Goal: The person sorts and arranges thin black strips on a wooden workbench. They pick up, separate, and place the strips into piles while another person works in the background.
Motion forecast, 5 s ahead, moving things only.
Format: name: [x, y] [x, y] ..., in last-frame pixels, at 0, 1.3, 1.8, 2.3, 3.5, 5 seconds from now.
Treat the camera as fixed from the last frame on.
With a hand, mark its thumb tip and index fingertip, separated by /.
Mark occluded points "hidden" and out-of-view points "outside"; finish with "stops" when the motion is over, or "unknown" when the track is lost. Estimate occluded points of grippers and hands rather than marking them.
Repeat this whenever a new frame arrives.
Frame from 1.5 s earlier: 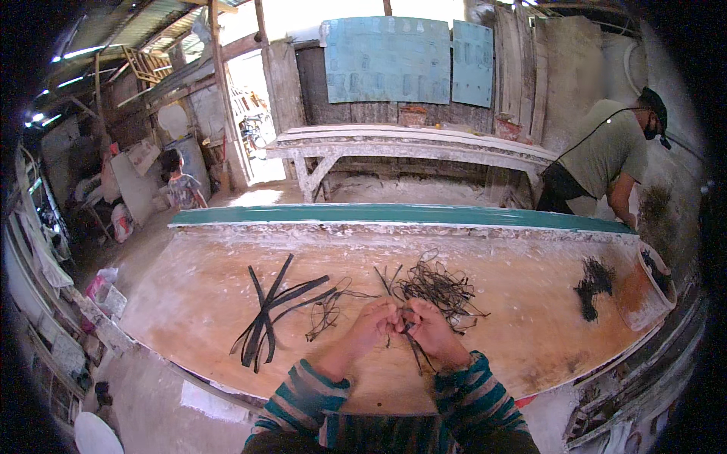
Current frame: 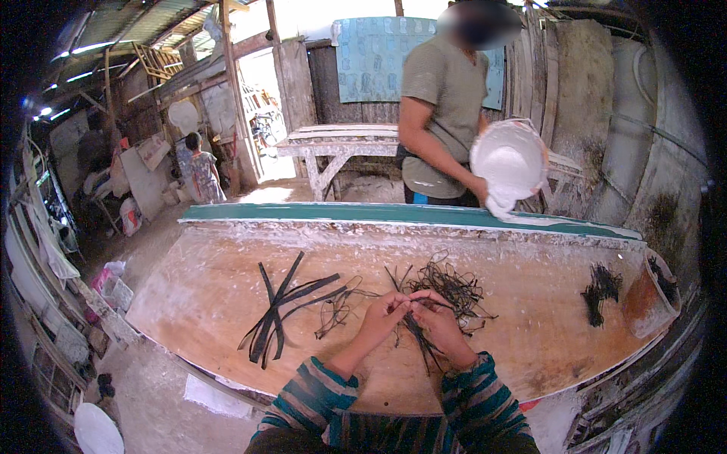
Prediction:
thin black strip: [409, 304] [403, 306] [426, 307] [404, 295] [426, 314] [417, 317]
left hand: [407, 304]/[409, 303] [396, 298]/[398, 293] [417, 321]/[423, 302] [387, 291]/[383, 287] [419, 334]/[418, 333] [409, 325]/[410, 324]
right hand: [414, 304]/[412, 296] [414, 313]/[407, 304] [437, 298]/[438, 281] [423, 306]/[421, 302] [435, 294]/[433, 285] [427, 298]/[430, 298]

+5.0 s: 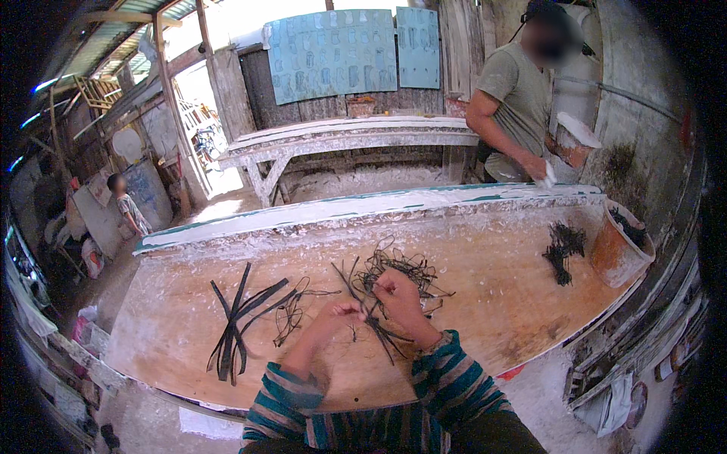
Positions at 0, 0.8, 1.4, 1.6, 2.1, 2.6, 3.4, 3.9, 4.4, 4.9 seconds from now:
thin black strip: [370, 309] [348, 295] [340, 305] [341, 306] [353, 307] [379, 304] [343, 303] [348, 305] [388, 303] [359, 291]
left hand: [364, 317]/[365, 316] [330, 291]/[327, 294] [329, 290]/[331, 289] [333, 292]/[336, 291] [346, 301]/[346, 301] [376, 328]/[376, 327] [327, 284]/[325, 286] [342, 289]/[340, 290] [389, 320]/[390, 322] [343, 290]/[339, 291]
right hand: [377, 288]/[380, 287] [366, 295]/[370, 294] [357, 322]/[348, 321] [357, 326]/[351, 324] [362, 307]/[365, 305] [385, 285]/[378, 277] [356, 319]/[353, 315] [359, 319]/[361, 318] [386, 279]/[392, 279] [376, 286]/[375, 281]

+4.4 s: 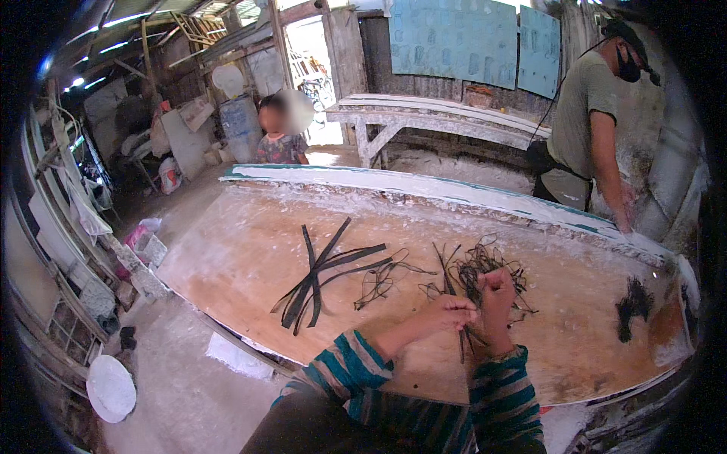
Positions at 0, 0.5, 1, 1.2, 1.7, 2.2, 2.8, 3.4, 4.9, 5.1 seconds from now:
thin black strip: [478, 300] [454, 279] [432, 288] [433, 288] [466, 299] [469, 299] [431, 286] [433, 288] [449, 283] [436, 284]
left hand: [475, 317]/[474, 320] [438, 273]/[433, 273] [426, 267]/[422, 267] [430, 270]/[428, 271] [463, 312]/[460, 313] [464, 311]/[450, 312] [425, 264]/[421, 265] [429, 273]/[426, 271] [433, 267]/[433, 270] [421, 257]/[422, 260]
right hand: [483, 276]/[487, 277] [472, 280]/[472, 274] [437, 305]/[436, 301] [442, 301]/[442, 299] [469, 286]/[474, 287] [473, 280]/[475, 274] [445, 299]/[443, 295] [441, 307]/[437, 302] [470, 283]/[472, 282] [454, 293]/[457, 291]

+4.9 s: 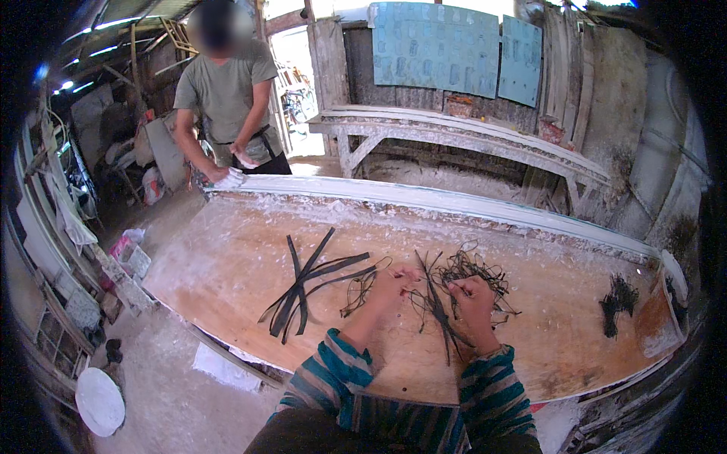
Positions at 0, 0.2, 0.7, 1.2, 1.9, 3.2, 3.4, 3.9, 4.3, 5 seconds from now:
thin black strip: [433, 289] [420, 290] [415, 292] [496, 306] hidden hidden hidden hidden hidden hidden
thin black strip: hidden hidden hidden hidden [440, 311] [478, 306] [478, 303] [471, 275] [414, 236] [438, 239]
left hand: [417, 274]/[417, 277] [405, 265]/[406, 268] [400, 264]/[399, 267] [421, 292]/[433, 283] [429, 294]/[434, 290] [426, 285]/[430, 280] [425, 283]/[427, 277] [414, 275]/[416, 269] [419, 276]/[421, 274] [425, 279]/[426, 277]
right hand: [454, 288]/[456, 287] [438, 298]/[441, 297] [434, 304]/[437, 306] [504, 300]/[508, 298] [452, 325]/[458, 323] [538, 327]/[532, 328] [539, 325]/[534, 323] [533, 290]/[531, 280] [433, 276]/[432, 270] [440, 278]/[437, 277]

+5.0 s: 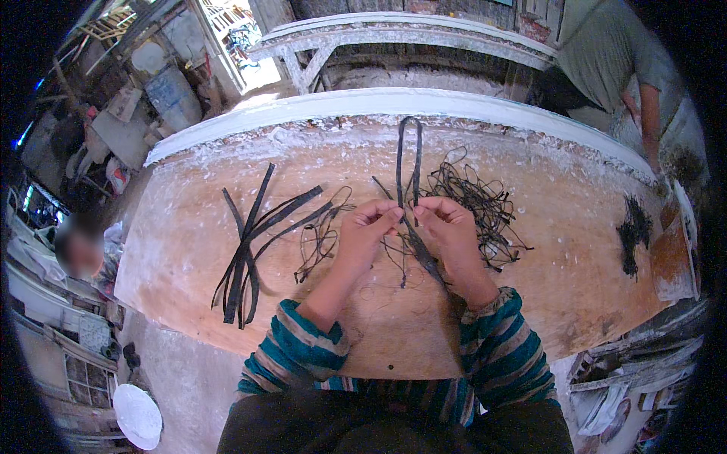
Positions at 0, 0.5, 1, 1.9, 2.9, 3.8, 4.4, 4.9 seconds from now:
thin black strip: [409, 153] [404, 161] [404, 162] [398, 168] [379, 173] [385, 177] [398, 229] [408, 225]
right hand: [419, 209]/[415, 207] [412, 217]/[411, 216] [414, 217]/[414, 218] [409, 221]/[408, 223] [402, 231]/[401, 221] [411, 220]/[406, 215] [412, 234]/[405, 226] [415, 222]/[416, 218]

